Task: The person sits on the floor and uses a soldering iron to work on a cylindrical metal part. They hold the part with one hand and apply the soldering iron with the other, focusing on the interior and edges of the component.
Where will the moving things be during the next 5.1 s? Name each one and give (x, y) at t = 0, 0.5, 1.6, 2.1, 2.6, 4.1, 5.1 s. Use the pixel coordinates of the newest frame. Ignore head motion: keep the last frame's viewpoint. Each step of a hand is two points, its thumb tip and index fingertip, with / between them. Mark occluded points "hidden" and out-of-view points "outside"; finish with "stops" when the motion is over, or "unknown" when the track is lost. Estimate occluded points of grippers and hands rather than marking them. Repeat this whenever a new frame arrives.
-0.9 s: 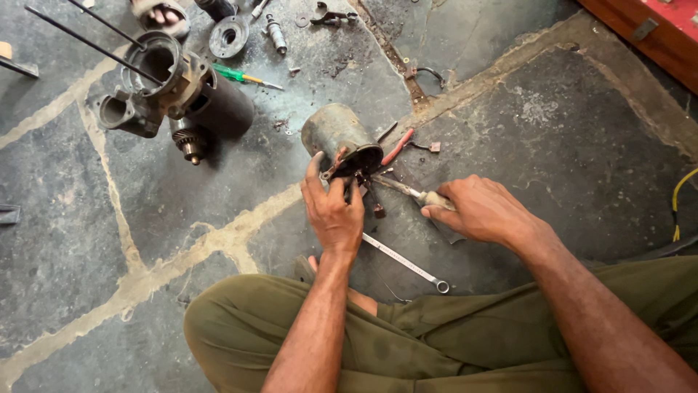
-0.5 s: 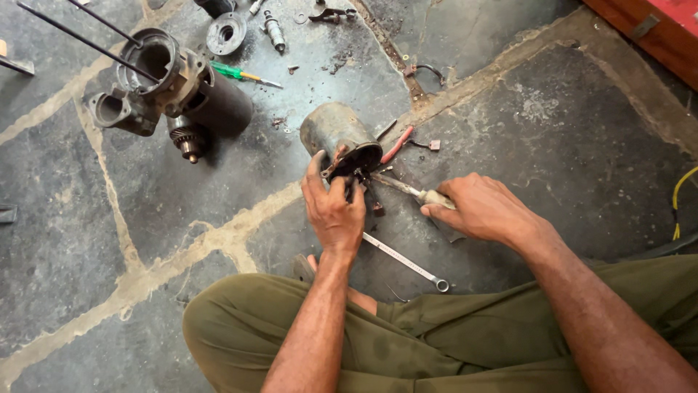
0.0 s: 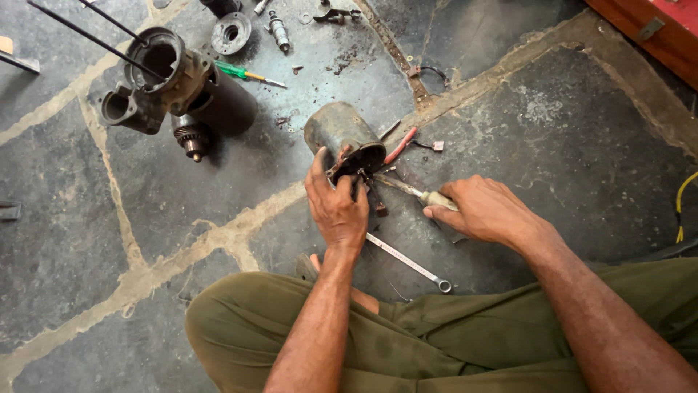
small black-handled tool: hidden hidden hidden (341, 197) (339, 200) (353, 185) (360, 181)
left hand: (360, 184)/(352, 180) (360, 183)/(353, 179) (360, 186)/(356, 171) (342, 200)/(337, 195) (341, 205)/(335, 201) (355, 183)/(352, 177) (365, 179)/(355, 180)

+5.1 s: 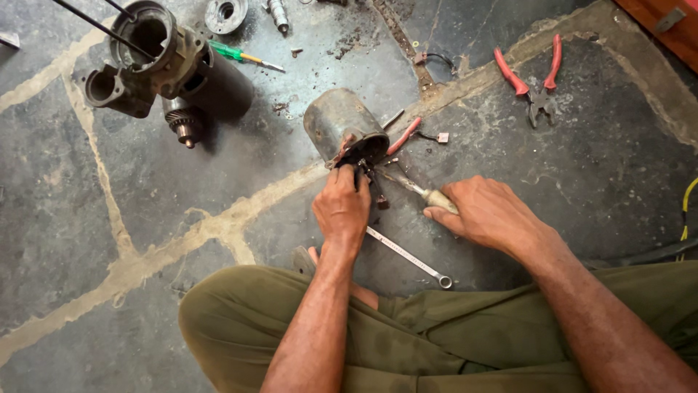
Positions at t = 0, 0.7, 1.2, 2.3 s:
left hand: (363, 174)/(352, 176) (363, 173)/(355, 173) (365, 173)/(354, 175) (348, 195)/(336, 192)

